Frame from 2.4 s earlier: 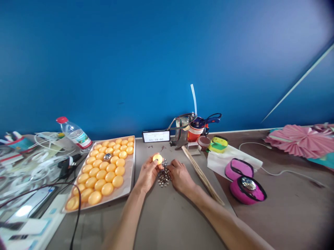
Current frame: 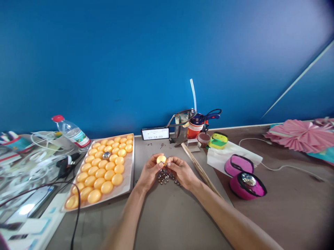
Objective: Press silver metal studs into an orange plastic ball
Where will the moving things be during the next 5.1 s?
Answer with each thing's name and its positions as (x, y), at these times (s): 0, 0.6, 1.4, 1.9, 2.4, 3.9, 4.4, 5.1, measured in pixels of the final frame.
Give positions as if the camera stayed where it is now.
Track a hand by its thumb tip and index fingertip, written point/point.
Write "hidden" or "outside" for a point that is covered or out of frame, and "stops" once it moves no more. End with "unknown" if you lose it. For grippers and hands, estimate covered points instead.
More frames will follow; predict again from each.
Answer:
left hand: (163, 164)/(162, 156) (163, 164)/(162, 155) (162, 164)/(163, 156) (163, 165)/(162, 156) (165, 165)/(163, 156) (160, 160)/(159, 150) (158, 159)/(158, 149) (158, 158)/(157, 150)
right hand: (167, 164)/(169, 164) (167, 164)/(168, 165) (167, 164)/(168, 165) (167, 164)/(168, 165) (167, 163)/(170, 163) (167, 170)/(166, 171) (169, 168)/(169, 171) (170, 163)/(168, 166)

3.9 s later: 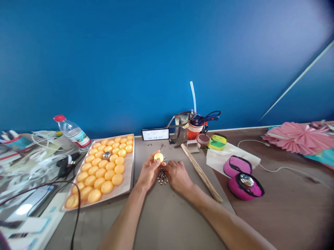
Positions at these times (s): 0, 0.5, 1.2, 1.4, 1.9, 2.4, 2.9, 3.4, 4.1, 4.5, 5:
left hand: (160, 160)/(159, 151) (158, 159)/(158, 150) (158, 158)/(158, 150) (159, 159)/(158, 151) (162, 162)/(161, 155) (163, 164)/(162, 157) (164, 164)/(162, 157) (163, 165)/(162, 158) (163, 165)/(162, 158) (165, 166)/(162, 158) (167, 166)/(164, 158)
right hand: (167, 170)/(166, 172) (169, 168)/(168, 172) (170, 164)/(168, 166) (170, 160)/(169, 162) (169, 161)/(170, 162) (168, 163)/(169, 164) (168, 163)/(169, 164) (167, 164)/(168, 165) (168, 163)/(169, 165) (167, 164)/(167, 165) (167, 163)/(170, 162)

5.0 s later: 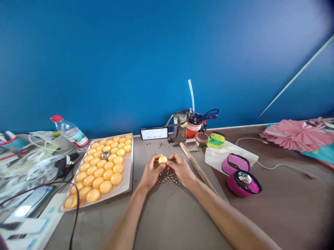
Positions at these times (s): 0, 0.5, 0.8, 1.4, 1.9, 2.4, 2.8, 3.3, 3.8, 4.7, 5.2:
orange plastic ball: (162, 160) (158, 156) (157, 156) (158, 155) (157, 156) (155, 155) (158, 157) (161, 158) stops
left hand: (165, 164)/(163, 157) (157, 159)/(157, 152) (158, 159)/(157, 152) (158, 159)/(158, 152) (157, 158)/(159, 152) (155, 158)/(155, 149) (157, 158)/(158, 150) (160, 160)/(161, 152) stops
right hand: (166, 162)/(169, 161) (170, 161)/(167, 162) (164, 173)/(163, 168) (166, 170)/(165, 172) (166, 171)/(165, 174) (167, 164)/(166, 166) (167, 161)/(168, 163) stops

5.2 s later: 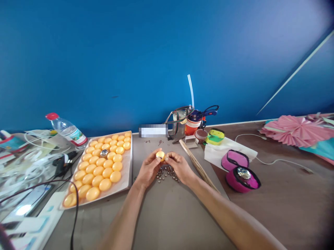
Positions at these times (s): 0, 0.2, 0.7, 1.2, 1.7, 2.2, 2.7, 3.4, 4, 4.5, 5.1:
left hand: (160, 158)/(161, 150) (161, 159)/(161, 150) (161, 158)/(161, 149) (161, 159)/(162, 149) (162, 159)/(162, 150) (164, 161)/(163, 151) (157, 157)/(157, 147) (152, 154)/(155, 146) (149, 152)/(155, 145) (156, 155)/(154, 146) (158, 156)/(155, 147)
right hand: (165, 159)/(166, 160) (165, 159)/(166, 160) (166, 158)/(167, 160) (165, 158)/(167, 160) (166, 159)/(166, 161) (166, 159)/(169, 162) (169, 159)/(165, 160) (162, 172)/(163, 169) (166, 168)/(166, 170) stops

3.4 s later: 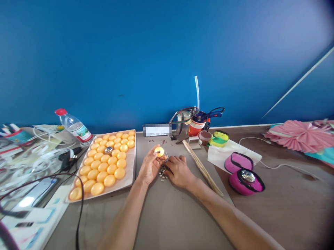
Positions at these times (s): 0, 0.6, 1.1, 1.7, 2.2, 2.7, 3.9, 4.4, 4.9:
right hand: (165, 171)/(166, 168) (169, 167)/(169, 169) (170, 166)/(169, 169) (170, 166)/(169, 169) (168, 167)/(168, 167) (170, 166)/(169, 170) (170, 168)/(168, 170) (172, 163)/(172, 164) (170, 157)/(170, 156)

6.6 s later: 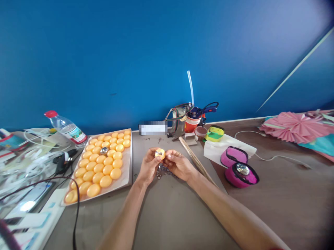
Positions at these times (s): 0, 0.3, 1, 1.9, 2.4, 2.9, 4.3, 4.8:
right hand: (168, 156)/(168, 156) (167, 156)/(168, 156) (166, 156)/(167, 156) (166, 156)/(168, 157) (166, 155)/(168, 157) (165, 156)/(169, 157) (167, 162)/(166, 165) (169, 154)/(170, 155)

